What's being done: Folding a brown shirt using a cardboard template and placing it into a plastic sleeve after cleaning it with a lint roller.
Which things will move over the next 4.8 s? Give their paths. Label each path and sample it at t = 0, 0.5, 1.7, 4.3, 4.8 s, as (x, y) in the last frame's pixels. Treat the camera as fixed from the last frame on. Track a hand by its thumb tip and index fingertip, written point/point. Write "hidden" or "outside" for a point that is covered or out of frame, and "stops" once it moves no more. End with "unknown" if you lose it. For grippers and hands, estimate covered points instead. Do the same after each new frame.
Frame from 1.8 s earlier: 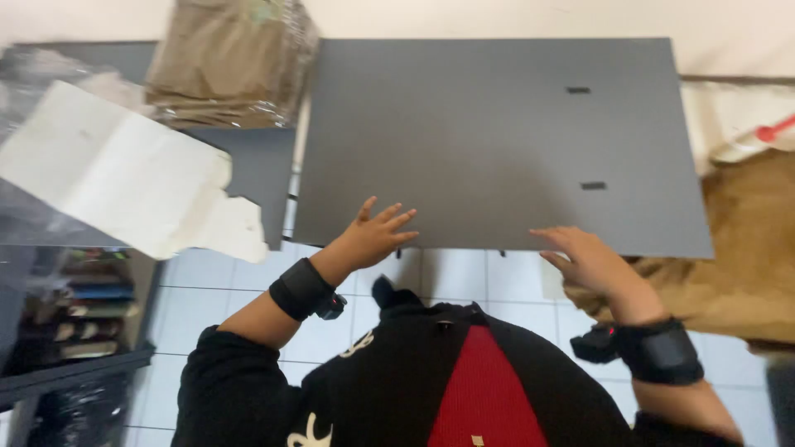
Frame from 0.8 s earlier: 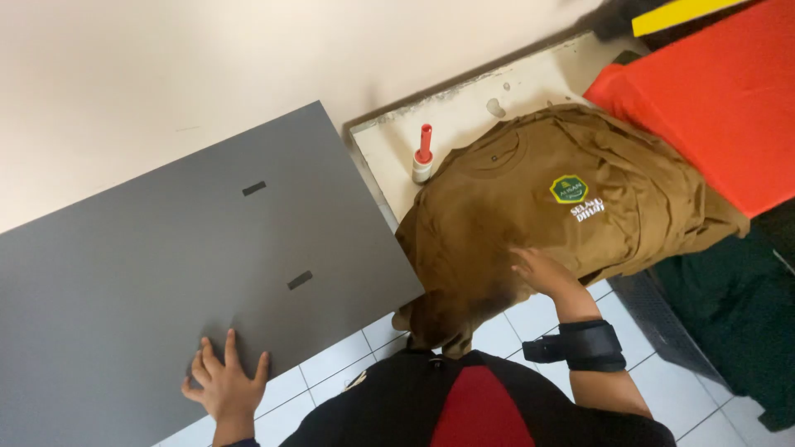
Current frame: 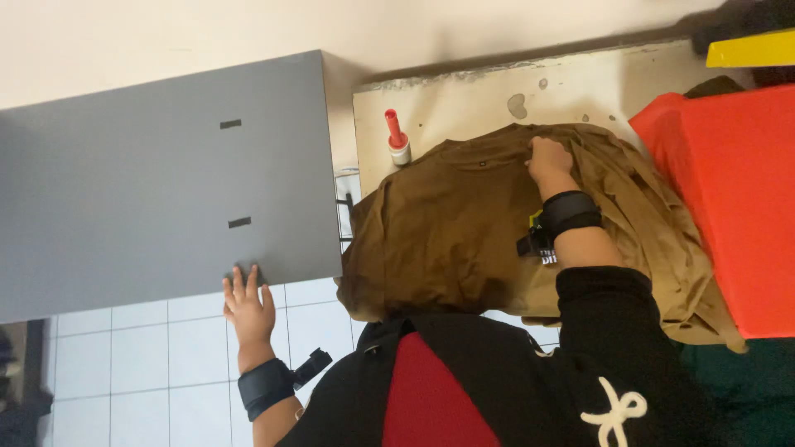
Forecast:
brown long-sleeved printed shirt: (491, 223) (471, 217) (349, 317) hidden (260, 234)
left hand: (266, 287)/(255, 267) (322, 308)/(318, 293) (236, 332)/(229, 313) unknown
right hand: (528, 163)/(532, 145) (506, 156)/(508, 143) (402, 286)/(412, 278) unknown

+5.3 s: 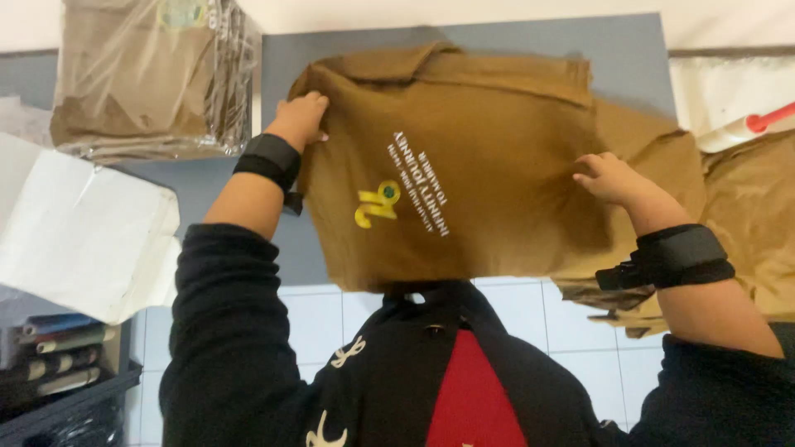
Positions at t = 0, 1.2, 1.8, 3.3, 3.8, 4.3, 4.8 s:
brown long-sleeved printed shirt: (491, 168) (502, 191) (506, 202) (511, 161) (502, 152) stops
left hand: (323, 140)/(322, 109) (333, 155)/(339, 109) (343, 152)/(348, 106) (323, 71)/(342, 45) (359, 110)/(338, 88) (349, 201)/(338, 130) (369, 209)/(360, 163)
right hand: (574, 180)/(579, 161) (601, 120)/(604, 108) (642, 166)/(649, 149) outside (644, 119)/(660, 79) (610, 241)/(644, 194) (636, 321)/(687, 300)

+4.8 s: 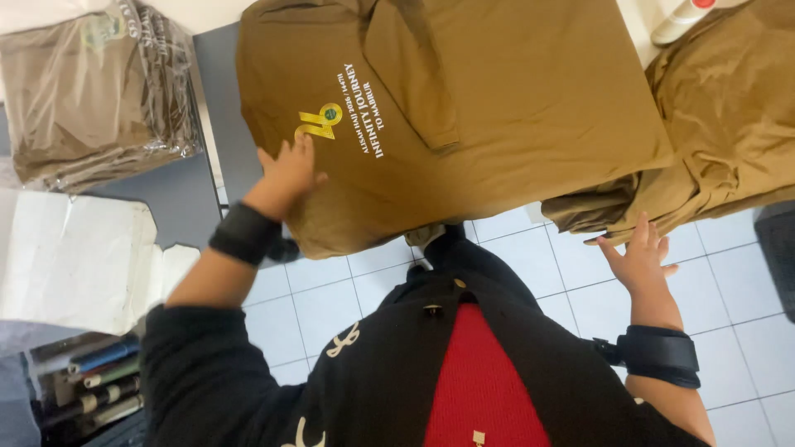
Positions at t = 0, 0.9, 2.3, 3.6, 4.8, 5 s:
brown long-sleeved printed shirt: (441, 106) (458, 95) (473, 90) stops
lint roller with red handle: (691, 11) (691, 11) (517, 138) (558, 105) (531, 119) (568, 115)
left hand: (322, 182)/(305, 139) (361, 219)/(330, 190) (358, 208)/(339, 174) (378, 190)/(361, 155) (366, 188)/(354, 155) (366, 189)/(353, 156)
right hand: (597, 243)/(643, 213) (475, 124)/(473, 123) (555, 162)/(550, 146) (554, 136)/(556, 128) (533, 157)/(536, 148) (564, 151)/(565, 143)

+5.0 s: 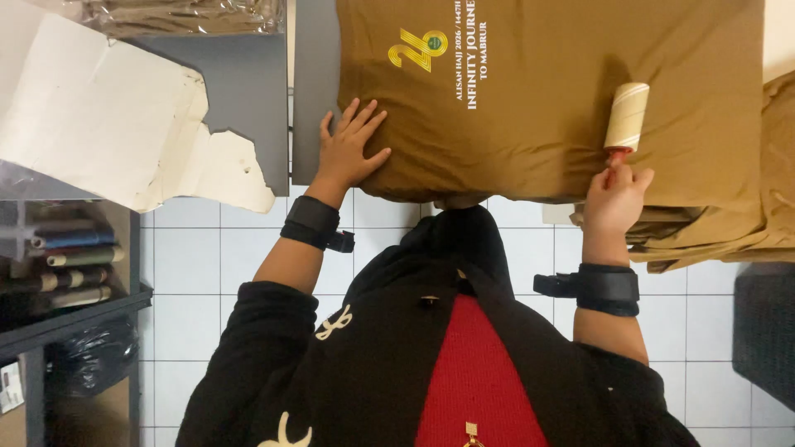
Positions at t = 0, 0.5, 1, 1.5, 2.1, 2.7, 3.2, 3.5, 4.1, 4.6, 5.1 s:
lint roller with red handle: (624, 133) (559, 147) (575, 136) (658, 168) (550, 175) (528, 160) outside (785, 78) hidden hidden hidden
stack of plastic-wrapped brown shirts: (186, 14) (186, 14) (186, 14) (186, 14) (186, 14) (186, 14) (186, 14) (186, 14) (186, 14) (186, 14) outside
left hand: (387, 153)/(383, 113) (386, 155)/(382, 117) (387, 153)/(383, 116) (385, 154)/(381, 116) (349, 160)/(343, 121) (327, 154)/(317, 115) (332, 158)/(321, 117) (337, 159)/(327, 120) (336, 159)/(319, 117) (217, 97)/(227, 82) (252, 22)/(258, 15)
right hand: (606, 171)/(612, 164) (556, 187)/(563, 180) (569, 177)/(575, 167) (634, 203)/(641, 198) (564, 212)/(567, 205) (560, 189)/(556, 178) outside outside unknown

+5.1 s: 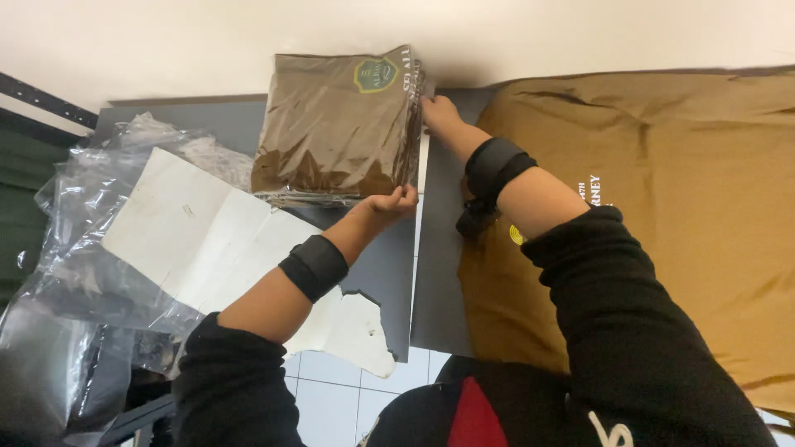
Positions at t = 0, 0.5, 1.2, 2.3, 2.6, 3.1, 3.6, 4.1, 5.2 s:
lint roller with red handle: hidden hidden hidden hidden hidden hidden hidden outside (615, 395)
stack of plastic-wrapped brown shirts: (338, 127) (356, 121) (348, 125) (332, 122) (320, 123) (299, 261) stops
left hand: (402, 200)/(409, 196) (403, 197)/(407, 194) (414, 206)/(441, 199) (383, 214)/(373, 158) (382, 216)/(373, 158) (378, 231)/(393, 199) (418, 335)/(405, 290) (413, 331)/(392, 296) (412, 325)/(410, 295)
right hand: (419, 95)/(418, 109) (433, 74)/(415, 82) (446, 65)/(457, 81) (365, 80)/(356, 63) (354, 70)/(359, 67) (432, 87)/(424, 61) outside outside (637, 443)/(638, 429)

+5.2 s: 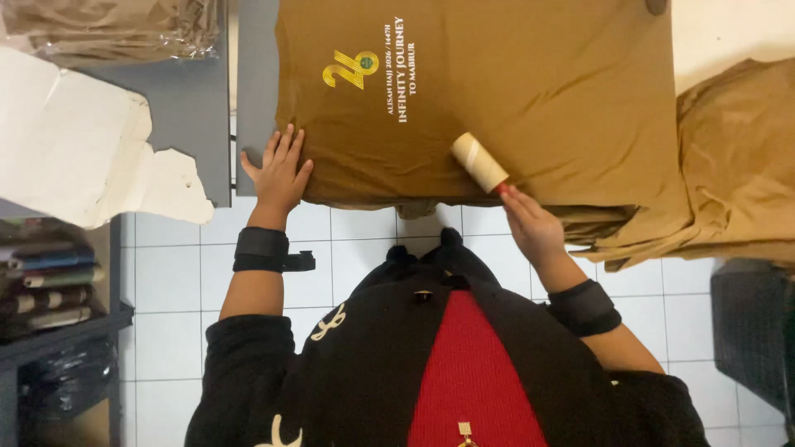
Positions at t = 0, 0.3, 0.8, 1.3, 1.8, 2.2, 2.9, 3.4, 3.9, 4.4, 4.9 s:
lint roller with red handle: (489, 174) (637, 165) (465, 157) (433, 151) (477, 117) (400, 119) (469, 87) (520, 142) (514, 159) (544, 128) (508, 99)
left hand: (308, 163)/(301, 133) (314, 158)/(306, 128) (317, 161)/(308, 129) (337, 175)/(306, 128) (345, 195)/(303, 129) (344, 196)/(299, 129) (348, 197)/(303, 130) (345, 194)/(300, 127) (342, 191)/(301, 126) (339, 195)/(299, 131) (335, 195)/(296, 131)
right hand: (508, 207)/(507, 195) (616, 193)/(630, 185) (496, 186)/(491, 173) (455, 189)/(448, 175) (473, 161)/(476, 140) (421, 158)/(416, 142) (460, 141)/(467, 108) (519, 184)/(523, 173) (523, 197)/(526, 184) (521, 169)/(533, 147) (496, 142)/(502, 120)

